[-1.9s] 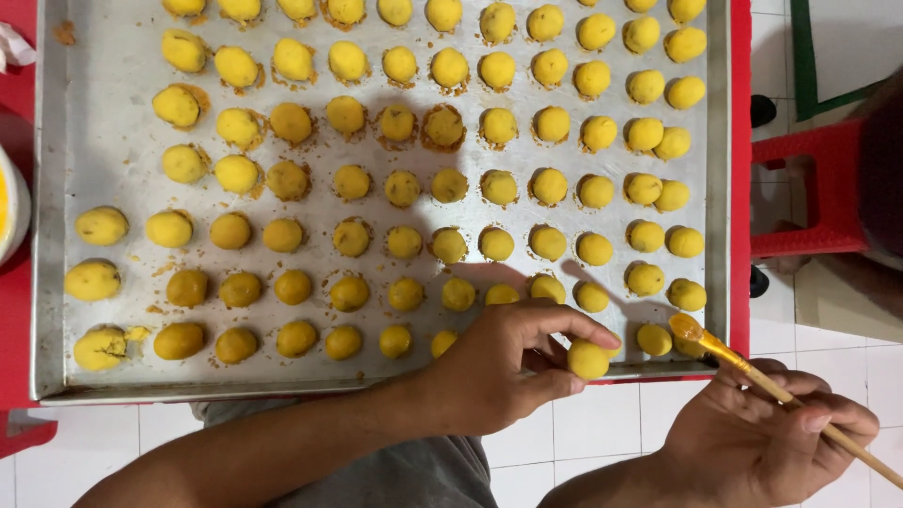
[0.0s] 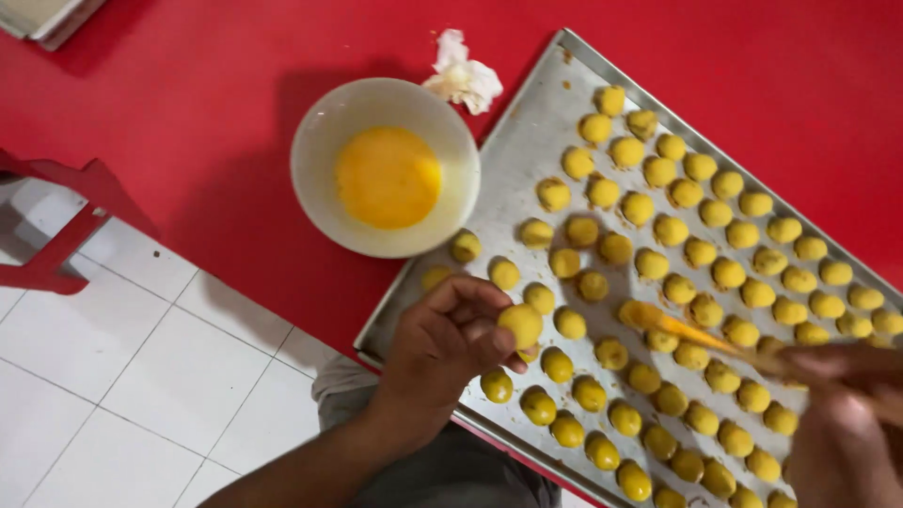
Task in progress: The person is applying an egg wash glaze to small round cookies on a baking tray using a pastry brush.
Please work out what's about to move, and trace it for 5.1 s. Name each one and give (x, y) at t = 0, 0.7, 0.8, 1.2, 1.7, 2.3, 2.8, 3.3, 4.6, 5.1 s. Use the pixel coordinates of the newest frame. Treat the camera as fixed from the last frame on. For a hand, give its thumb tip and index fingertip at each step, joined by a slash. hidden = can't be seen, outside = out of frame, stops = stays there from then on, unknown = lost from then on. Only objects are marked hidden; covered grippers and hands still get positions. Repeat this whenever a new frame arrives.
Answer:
round yellow cookie: (519, 326) (466, 295) (467, 298) (487, 309) (492, 307) (486, 299) (507, 288) (546, 315) (571, 321) (574, 331)
wooden-handled pastry brush: (783, 367) (576, 159) (568, 157) (553, 159) (572, 147) (571, 150) (747, 283) (793, 337) (786, 435) (816, 389)
left hand: (512, 334)/(502, 310) (454, 306)/(457, 274) (458, 307)/(464, 279) (477, 318)/(478, 293) (490, 321)/(479, 294) (481, 312)/(472, 283) (490, 296)/(488, 276) (541, 326)/(535, 295) (564, 329)/(568, 300) (565, 341)/(569, 311)
right hand: (834, 396)/(811, 371) (497, 179)/(516, 167) (489, 179)/(508, 164) (481, 186)/(496, 169) (498, 177)/(520, 158) (562, 138)/(573, 154) (719, 289)/(750, 275) (749, 334)/(806, 322) (752, 444)/(829, 437) (780, 389)/(856, 391)

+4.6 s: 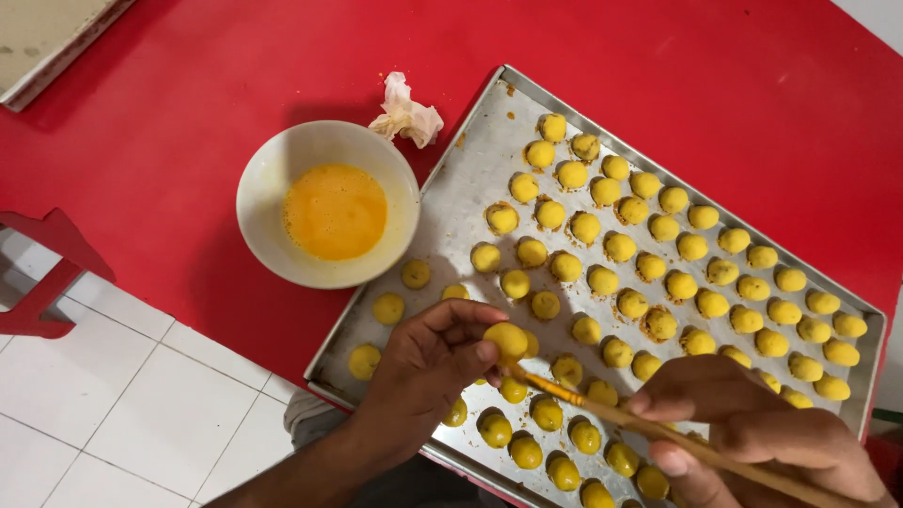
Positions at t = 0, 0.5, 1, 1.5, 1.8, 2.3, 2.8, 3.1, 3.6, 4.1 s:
round yellow cookie: (505, 343) (508, 353) (509, 342) (508, 355) (506, 353) (510, 368) (509, 369) (505, 364) (509, 378) (472, 364)
wooden-handled pastry brush: (691, 446) (719, 399) (679, 458) (719, 402) (718, 411) (726, 380) (722, 363) (716, 387) (730, 354) (614, 232)
left hand: (496, 351)/(504, 322) (498, 362)/(505, 333) (496, 349)/(505, 319) (494, 359)/(505, 334) (487, 352)/(501, 328) (490, 362)/(503, 343) (494, 365)/(502, 348) (487, 356)/(493, 337) (494, 366)/(504, 351) (457, 355)/(463, 341)
right hand: (665, 456)/(724, 446) (690, 400)/(751, 399) (659, 476)/(725, 487) (691, 410)/(753, 402) (698, 427)/(760, 406) (697, 392)/(764, 385) (682, 371)/(737, 346) (687, 392)/(747, 371) (692, 362)/(754, 341) (526, 245)/(558, 231)

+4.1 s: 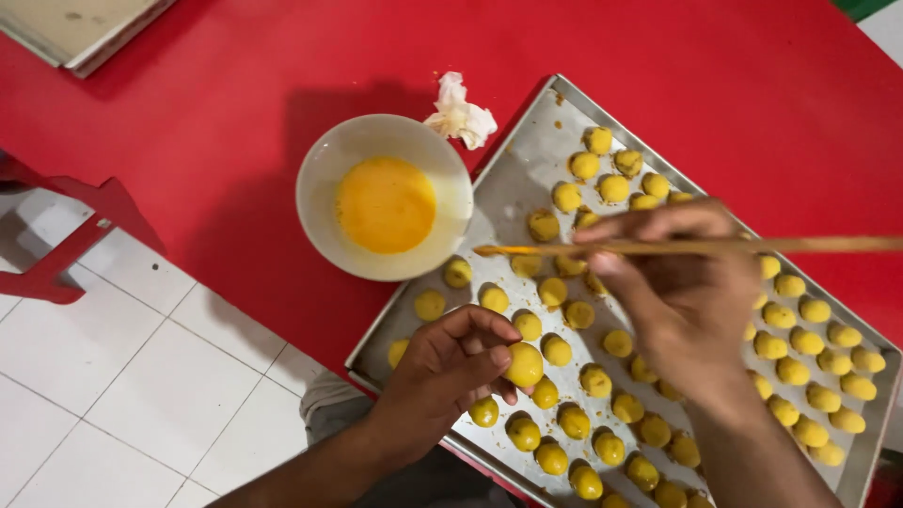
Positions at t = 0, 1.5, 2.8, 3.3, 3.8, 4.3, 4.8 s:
round yellow cookie: (522, 364) (485, 311) (509, 327) (509, 327) (516, 342) (516, 333) (518, 333)
wooden-handled pastry brush: (691, 247) (636, 251) (735, 328) (734, 344) (742, 316) (737, 371) (757, 333)
left hand: (509, 354)/(513, 341) (468, 312)/(473, 298) (495, 327)/(502, 307) (489, 318)/(488, 310) (501, 328)/(507, 321) (501, 320)/(500, 312) (505, 315)/(504, 312)
right hand: (595, 253)/(634, 241) (622, 258)/(636, 253) (667, 331)/(724, 318) (671, 348)/(727, 333) (679, 321)/(738, 309) (664, 376)/(726, 362) (700, 333)/(762, 322)

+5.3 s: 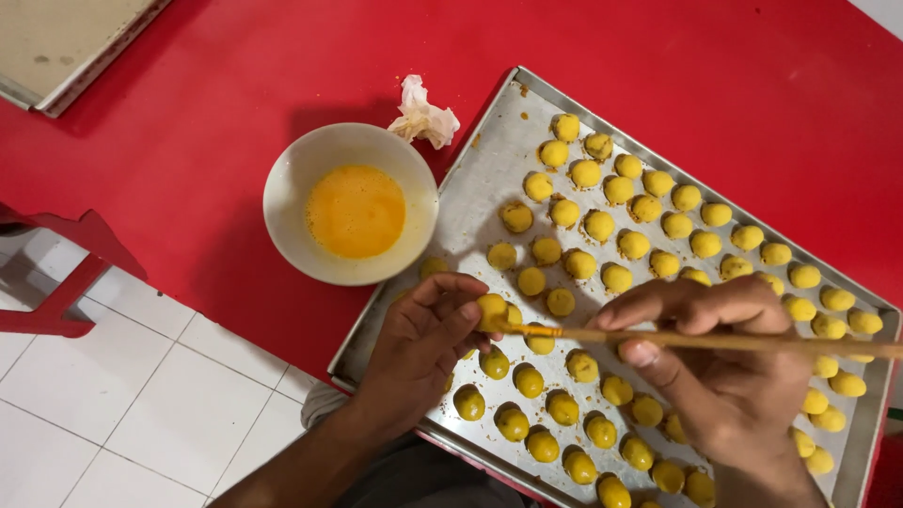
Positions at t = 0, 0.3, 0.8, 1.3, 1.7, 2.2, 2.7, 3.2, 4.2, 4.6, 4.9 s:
round yellow cookie: (490, 313) (495, 323) (495, 336) (493, 337) (494, 342) (492, 348) (473, 318) (428, 298) (422, 291) (448, 304) (449, 311)
wooden-handled pastry brush: (701, 341) (703, 337) (708, 338) (706, 359) (698, 360) (699, 347) (652, 232) (477, 197) (573, 222) (642, 257) (654, 266)
left hand: (476, 312)/(479, 291) (482, 321)/(485, 306) (488, 333)/(484, 314) (484, 332)/(483, 317) (484, 337)/(482, 321) (481, 341)/(478, 327) (459, 310)/(459, 303) (425, 304)/(415, 283) (407, 289)/(413, 274) (432, 302)/(441, 286) (436, 311)/(442, 291)
right hand: (631, 348)/(685, 331) (633, 348)/(691, 328) (650, 345)/(711, 330) (641, 367)/(701, 351) (650, 368)/(710, 349) (643, 361)/(707, 339) (570, 235)/(612, 225) (421, 224)/(434, 210) (559, 231)/(570, 220) (583, 271)/(622, 251) (596, 274)/(638, 261)

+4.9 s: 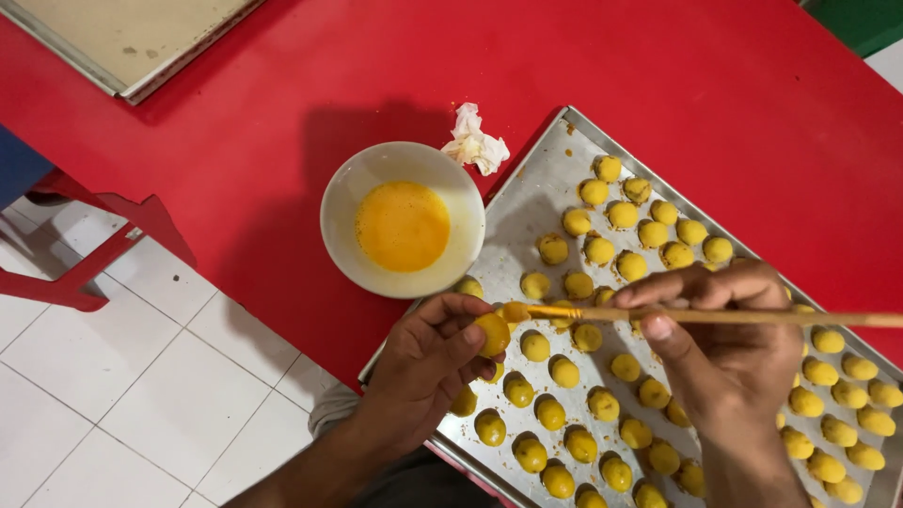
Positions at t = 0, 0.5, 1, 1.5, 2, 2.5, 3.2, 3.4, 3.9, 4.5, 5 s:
round yellow cookie: (490, 334) (496, 340) (501, 343) (500, 340) (508, 337) (508, 341) (513, 337) (510, 335) (504, 337) (471, 339) (392, 318)
wooden-handled pastry brush: (708, 316) (716, 362) (721, 341) (727, 341) (729, 379) (729, 360) (722, 362) (728, 350) (718, 352) (685, 310) (540, 233)
left hand: (479, 333)/(484, 313) (484, 337)/(490, 317) (488, 348)/(510, 314) (484, 353)/(505, 312) (501, 357)/(502, 316) (504, 366)/(499, 320) (513, 363)/(502, 317) (508, 358)/(500, 316) (503, 361)/(491, 318) (470, 363)/(458, 318) (396, 343)/(377, 305)
right hand: (647, 316)/(693, 310) (645, 364)/(701, 356) (654, 340)/(712, 332) (656, 338)/(712, 331) (658, 372)/(723, 368) (660, 358)/(721, 351) (664, 362)/(728, 353) (663, 348)/(723, 340) (656, 349)/(717, 341) (619, 303)/(668, 297) (482, 253)/(493, 239)

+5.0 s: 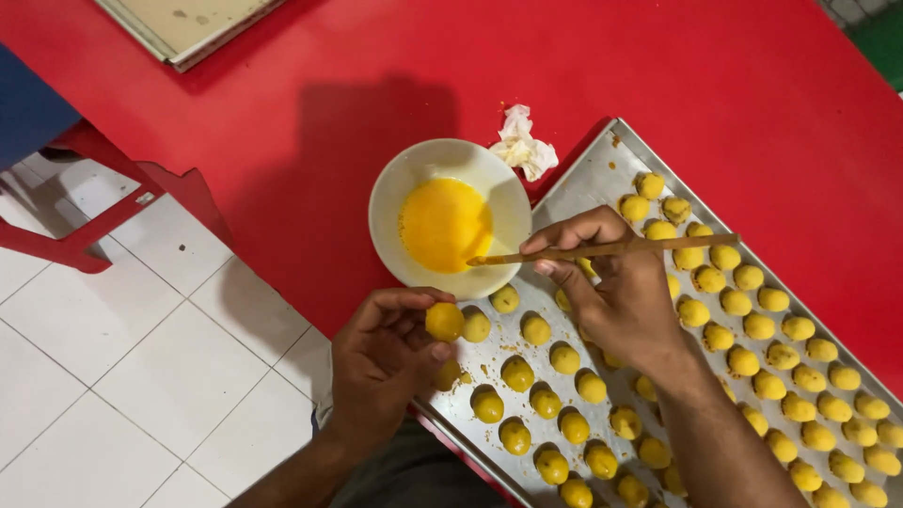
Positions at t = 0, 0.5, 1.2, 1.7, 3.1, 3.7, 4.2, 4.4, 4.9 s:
round yellow cookie: (444, 322) (445, 311) (487, 323) (509, 334) (518, 332) (530, 349) (531, 343) (532, 339) (538, 363)
wooden-handled pastry brush: (604, 250) (642, 216) (674, 298) (729, 360) (757, 420) (770, 392) (776, 422) (775, 432) (782, 406)
left hand: (448, 349)/(430, 308) (448, 335)/(430, 296) (490, 351)/(471, 307) (511, 359)/(495, 316) (510, 356)/(509, 312) (511, 361)/(531, 323) (510, 348)/(515, 322) (511, 352)/(521, 319) (530, 381)/(538, 342)
right hand: (538, 263)/(555, 252) (575, 226)/(609, 219) (638, 306)/(668, 295) (664, 355)/(717, 344) (686, 405)/(756, 408) (724, 381)/(790, 382) (721, 417)/(793, 417) (715, 422)/(788, 423) (727, 400)/(802, 402)

